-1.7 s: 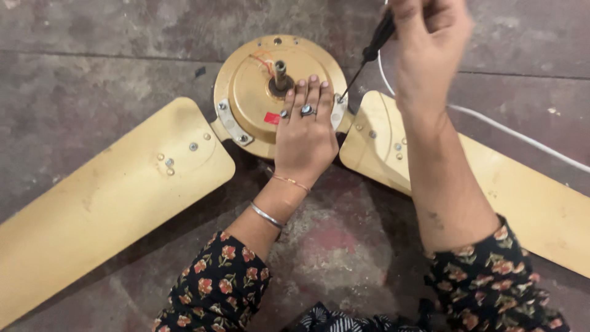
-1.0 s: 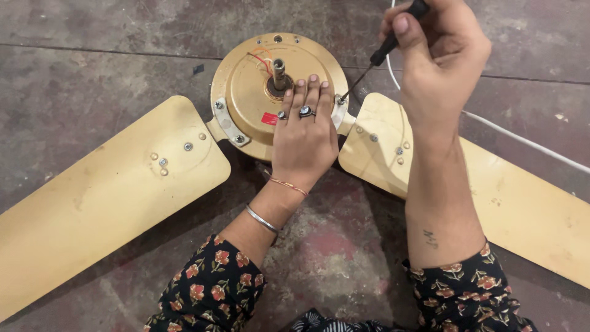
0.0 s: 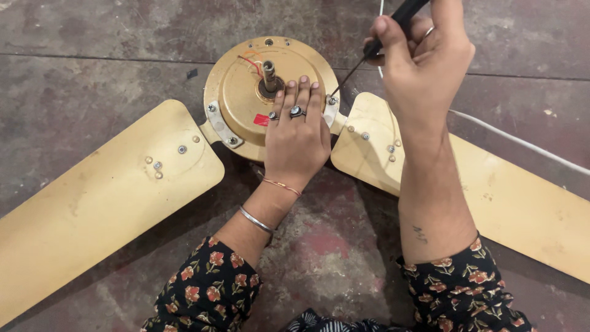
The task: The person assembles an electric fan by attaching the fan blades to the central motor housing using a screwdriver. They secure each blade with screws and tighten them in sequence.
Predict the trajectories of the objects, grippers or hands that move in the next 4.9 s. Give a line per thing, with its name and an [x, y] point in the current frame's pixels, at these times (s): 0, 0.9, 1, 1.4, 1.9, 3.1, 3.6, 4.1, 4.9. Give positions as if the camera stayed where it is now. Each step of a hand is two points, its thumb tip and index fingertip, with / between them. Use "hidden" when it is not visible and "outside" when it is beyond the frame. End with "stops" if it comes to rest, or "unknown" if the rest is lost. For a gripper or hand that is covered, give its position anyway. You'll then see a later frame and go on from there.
left hand: [318, 116]/[313, 84] [317, 116]/[313, 83] [317, 116]/[313, 83] [317, 115]/[313, 82] [316, 115]/[313, 82] [387, 6]/outside [387, 8]/[403, 13] [387, 13]/[396, 29] [397, 12]/[398, 34]
right hand: [384, 17]/outside [372, 16]/outside [370, 17]/outside [365, 21]/[387, 0] [370, 20]/outside [379, 25]/outside [379, 28]/outside [379, 21]/outside [384, 19]/outside

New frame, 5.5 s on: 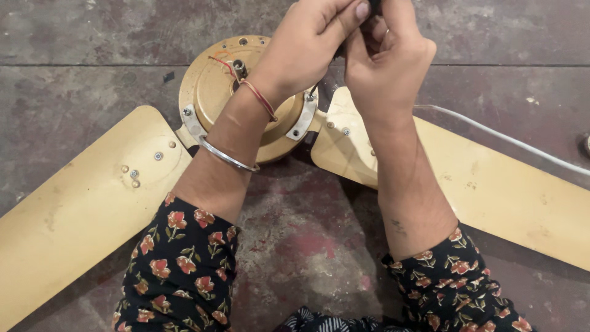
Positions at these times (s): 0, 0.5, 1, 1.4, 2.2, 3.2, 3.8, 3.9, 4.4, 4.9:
black-handled screwdriver: [338, 50] [339, 52] [338, 53] [335, 52] [330, 32] [338, 56] [318, 48] [319, 46] [374, 54] [356, 67]
left hand: [364, 8]/[371, 28] [365, 10]/[372, 30] [363, 11]/[370, 31] [358, 13]/[371, 24] [330, 49]/[320, 25] [295, 116]/[287, 73] [296, 122]/[285, 77] stops
right hand: [356, 15]/outside [355, 18]/outside [352, 16]/outside [345, 20]/outside [332, 35]/outside [369, 1]/[344, 28] outside/[340, 35] outside/[347, 25] outside/[401, 44] [411, 3]/[389, 63]

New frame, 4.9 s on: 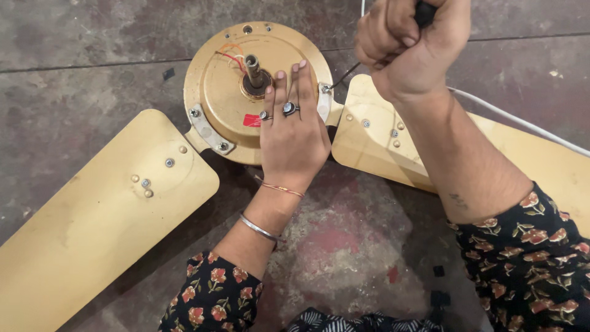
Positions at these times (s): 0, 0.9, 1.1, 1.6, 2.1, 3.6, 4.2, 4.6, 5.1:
black-handled screwdriver: [380, 48] [363, 45] [374, 52] [374, 38] [347, 25] [387, 38] [385, 30] [394, 21] [375, 18]
left hand: [311, 112]/[301, 64] [311, 110]/[303, 65] [311, 110]/[305, 65] outside/[419, 8] outside [310, 63]/[308, 16] [308, 60]/[315, 13] outside outside
right hand: outside/[415, 43] outside/[376, 42] outside/[391, 33] outside/[394, 18] outside/[371, 12] outside/[424, 31] outside/[418, 14] outside/[423, 5] outside/[380, 6]

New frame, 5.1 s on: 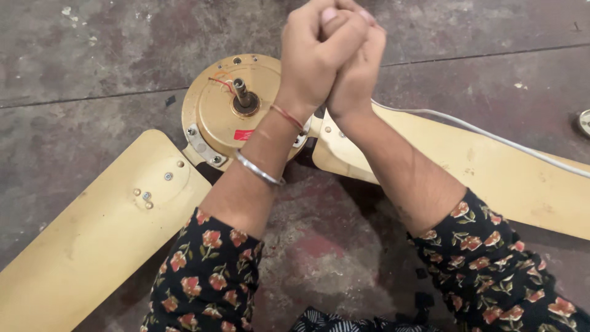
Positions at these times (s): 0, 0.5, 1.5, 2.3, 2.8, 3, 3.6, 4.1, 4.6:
black-handled screwdriver: [330, 65] [298, 78] [334, 76] [327, 79] [321, 72] [318, 75] [304, 77] [311, 79] [302, 80]
left hand: [356, 21]/[360, 20] [313, 37]/[304, 37] [280, 116]/[274, 84] [283, 117]/[279, 84] stops
right hand: [331, 15]/[335, 54] [272, 60]/[275, 75] [328, 59]/[342, 55] [321, 61]/[339, 58] [308, 69]/[334, 25] [310, 56]/[327, 21] [310, 59]/[322, 32] [312, 54]/[332, 48] [299, 62]/[299, 39]

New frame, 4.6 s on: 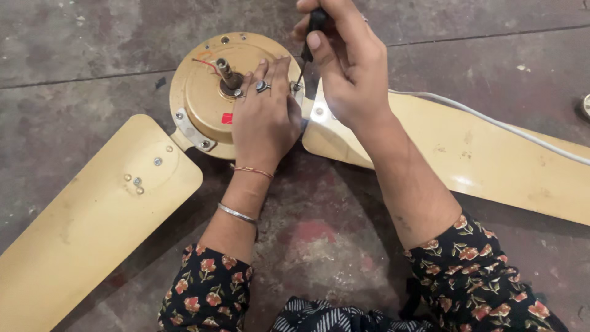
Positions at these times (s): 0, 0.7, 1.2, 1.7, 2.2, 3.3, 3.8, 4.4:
black-handled screwdriver: [309, 50] [304, 24] [312, 49] [321, 75] [330, 101] [390, 174] [379, 180] [305, 73]
left hand: [287, 95]/[284, 54] outside [272, 20]/[286, 14] [264, 48]/[245, 27] [287, 97]/[284, 75] [287, 98]/[279, 86] [267, 122]/[263, 91] [272, 123]/[264, 94]
right hand: [306, 29]/[307, 3] outside/[296, 1] [252, 23]/[262, 55] [232, 53]/[265, 61] [296, 95]/[324, 102] [343, 175]/[339, 166] [349, 183]/[339, 177] [301, 93]/[294, 72]

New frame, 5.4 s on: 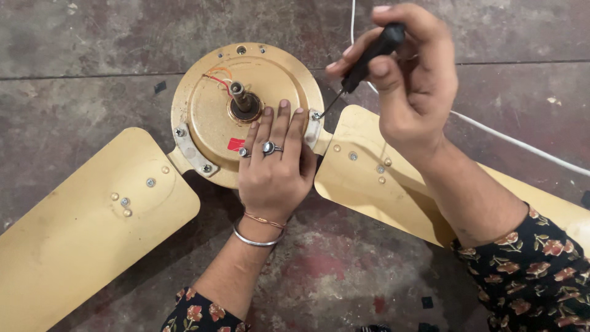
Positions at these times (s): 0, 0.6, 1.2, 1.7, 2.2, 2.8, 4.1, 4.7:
black-handled screwdriver: [357, 75] [359, 81] [353, 79] [331, 62] [328, 65] [343, 67] [350, 68] [350, 55]
left hand: [299, 142]/[298, 107] [298, 142]/[298, 107] [298, 141]/[297, 107] [317, 24]/outside [333, 45]/[343, 6] [354, 40]/[365, 12] [364, 39]/[377, 36] [359, 43]/[369, 1]
right hand: [374, 67]/[388, 27] [363, 72]/[400, 32] [354, 68]/[370, 27] [332, 34]/outside [340, 49]/outside [356, 44]/[367, 22] [359, 39]/[368, 28] [358, 47]/outside

